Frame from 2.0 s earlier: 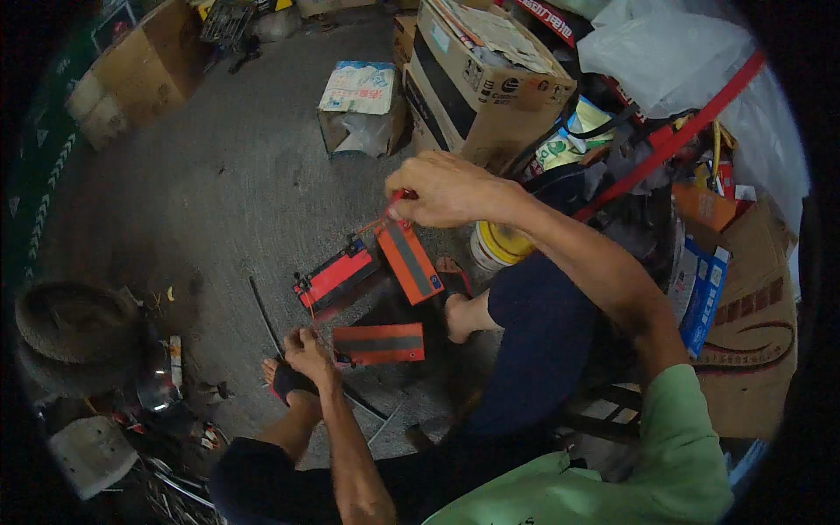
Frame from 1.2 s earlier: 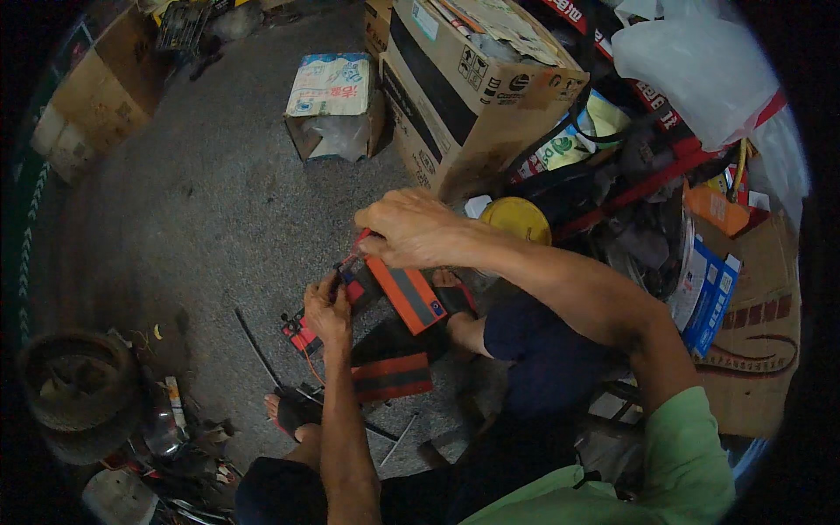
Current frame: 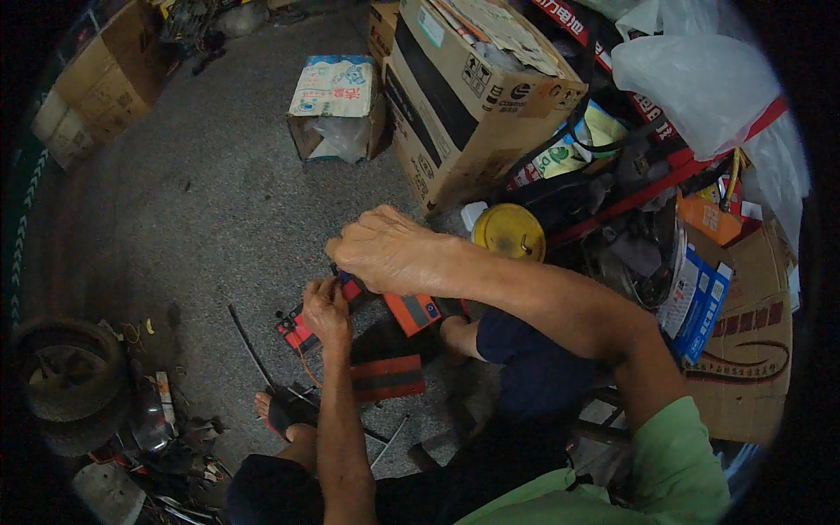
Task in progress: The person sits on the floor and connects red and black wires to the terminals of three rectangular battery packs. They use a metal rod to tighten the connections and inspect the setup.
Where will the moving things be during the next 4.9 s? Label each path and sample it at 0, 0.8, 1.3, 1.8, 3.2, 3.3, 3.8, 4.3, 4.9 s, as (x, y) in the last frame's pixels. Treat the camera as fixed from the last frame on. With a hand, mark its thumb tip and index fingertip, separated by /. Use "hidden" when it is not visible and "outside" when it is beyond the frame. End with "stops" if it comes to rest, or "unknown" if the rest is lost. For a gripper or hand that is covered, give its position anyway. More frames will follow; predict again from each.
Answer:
red-handled screwdriver: hidden hidden hidden (319, 260) hidden hidden (319, 250) (319, 242) hidden
left hand: (336, 287)/(331, 279) (352, 319)/(337, 297) (372, 322)/(348, 298) (373, 323)/(351, 298) (344, 258)/(345, 254) (342, 258)/(344, 253) (336, 259)/(337, 252) stops
right hand: (360, 263)/(352, 251) (345, 266)/(342, 254) (350, 251)/(349, 240) (298, 246)/(314, 233) (322, 251)/(328, 223) (319, 251)/(326, 224) (307, 257)/(310, 228) (313, 250)/(317, 228) (321, 257)/(321, 234)

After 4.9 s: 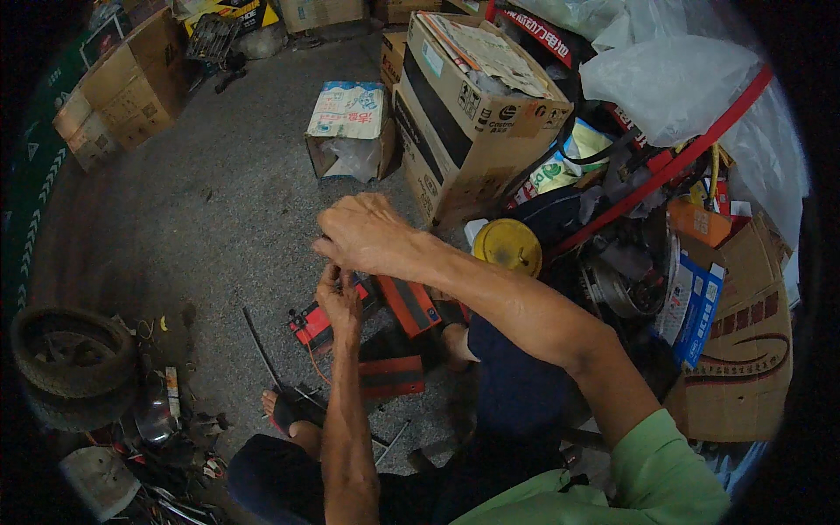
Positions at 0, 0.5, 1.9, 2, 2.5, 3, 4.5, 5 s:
red-handled screwdriver: hidden hidden hidden hidden (341, 269) (348, 252) (426, 218) (424, 218)
left hand: (345, 263)/(346, 257) (345, 264)/(344, 257) (351, 262)/(351, 255) (351, 263)/(350, 257) (344, 291)/(340, 284) (345, 289)/(342, 279) (403, 268)/(397, 254) (401, 265)/(398, 254)
right hand: (334, 253)/(335, 234) (330, 256)/(334, 237) (330, 258)/(321, 236) (337, 260)/(329, 239) (338, 263)/(335, 254) (360, 242)/(345, 237) (435, 216)/(429, 206) (434, 219)/(429, 210)

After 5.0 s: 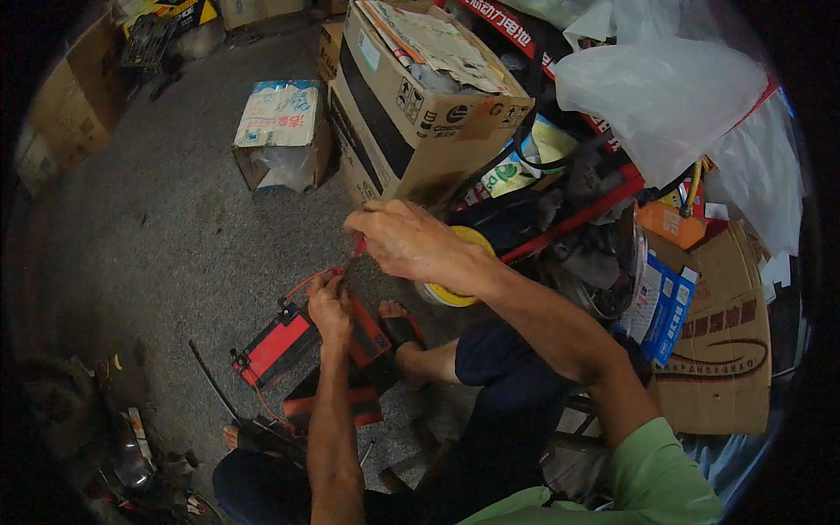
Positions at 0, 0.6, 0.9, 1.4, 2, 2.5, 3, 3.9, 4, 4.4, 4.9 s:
red-handled screwdriver: (358, 248) (353, 252) (351, 257) (339, 265) (355, 255) (364, 249) (353, 247) (331, 242) (335, 245) (351, 256) (353, 247)
left hand: (342, 287)/(338, 275) (339, 286)/(338, 275) (341, 285)/(338, 275) (337, 288)/(335, 279) (363, 324)/(358, 311) (302, 412)/(297, 399) (366, 482)/(355, 461) (338, 480)/(336, 463) stops
right hand: (370, 248)/(363, 237) (368, 246)/(356, 232) (366, 254)/(353, 240) (346, 255)/(344, 242) (343, 250)/(354, 230) (365, 245)/(371, 234) (350, 257)/(347, 250) (327, 240)/(341, 230) (329, 241)/(338, 231) (341, 237)/(354, 226) (354, 235)/(356, 222)

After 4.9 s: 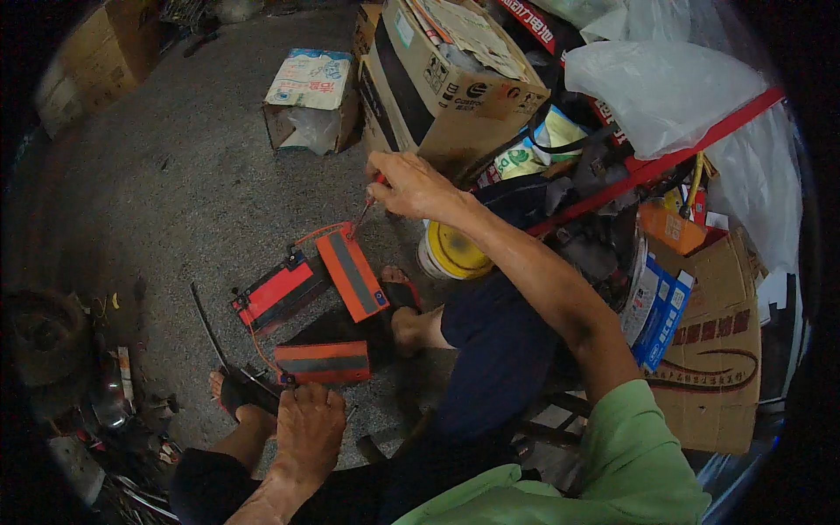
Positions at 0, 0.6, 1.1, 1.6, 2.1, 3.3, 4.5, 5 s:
red-handled screwdriver: (371, 198) (386, 195) (385, 193) (405, 194) (359, 203) hidden (359, 199) (355, 221)
left hand: (323, 425)/(325, 410) (327, 420)/(329, 405) (341, 420)/(336, 402) (350, 252)/(348, 243) (353, 245)/(350, 234) (300, 456)/(292, 439) (310, 441)/(303, 429) (307, 443)/(303, 431)
right hand: (374, 187)/(377, 176) (387, 183)/(400, 173) (388, 184)/(401, 177) (409, 183)/(419, 176) (372, 205)/(370, 190) (378, 216)/(376, 209) (352, 196)/(366, 180) (350, 195)/(363, 175)

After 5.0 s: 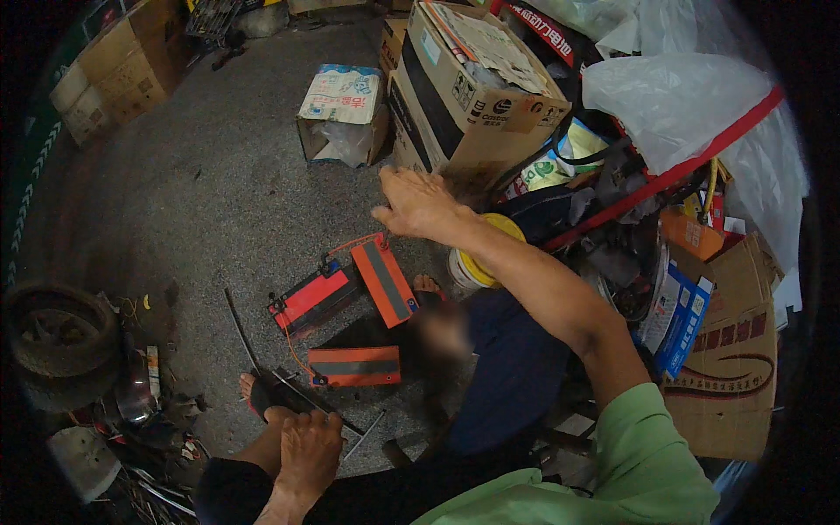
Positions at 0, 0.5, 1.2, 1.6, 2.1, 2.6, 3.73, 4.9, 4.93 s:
left hand: (333, 444)/(330, 432) (339, 445)/(331, 431) (348, 419)/(343, 401) (314, 270)/(299, 269) (317, 271)/(311, 271) (323, 275)/(320, 280) (328, 282)/(326, 282) (330, 287)/(330, 290) (331, 288)/(332, 291)
right hand: (381, 206)/(393, 187) (388, 204)/(398, 188) (397, 202)/(406, 188) (395, 206)/(401, 189) (388, 214)/(393, 188) (391, 211)/(398, 189) (394, 207)/(400, 188) stops

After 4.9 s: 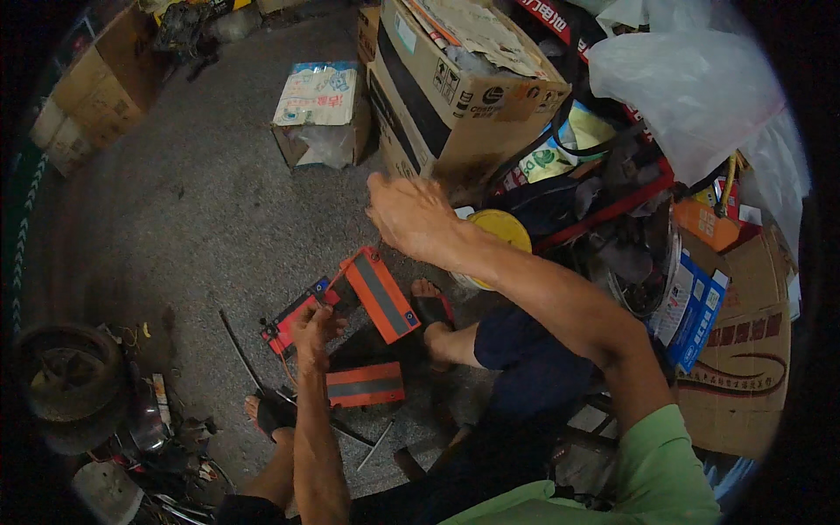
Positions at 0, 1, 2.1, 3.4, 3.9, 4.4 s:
red-handled screwdriver: (379, 240) (421, 298) (443, 310) (428, 320) (421, 312) (420, 310)
short red jumper wire: (340, 273) (393, 358) (388, 342) (384, 341) (399, 318) (395, 311)
left hand: (326, 306)/(327, 308) (386, 392)/(384, 394) (388, 375)/(388, 373) (382, 378)/(372, 383) (407, 330)/(396, 316) (396, 322)/(397, 309)
right hand: (380, 216)/(382, 194) (422, 290)/(433, 271) (448, 300)/(461, 289) (434, 319)/(441, 305) (439, 327)/(429, 300) (438, 346)/(422, 303)

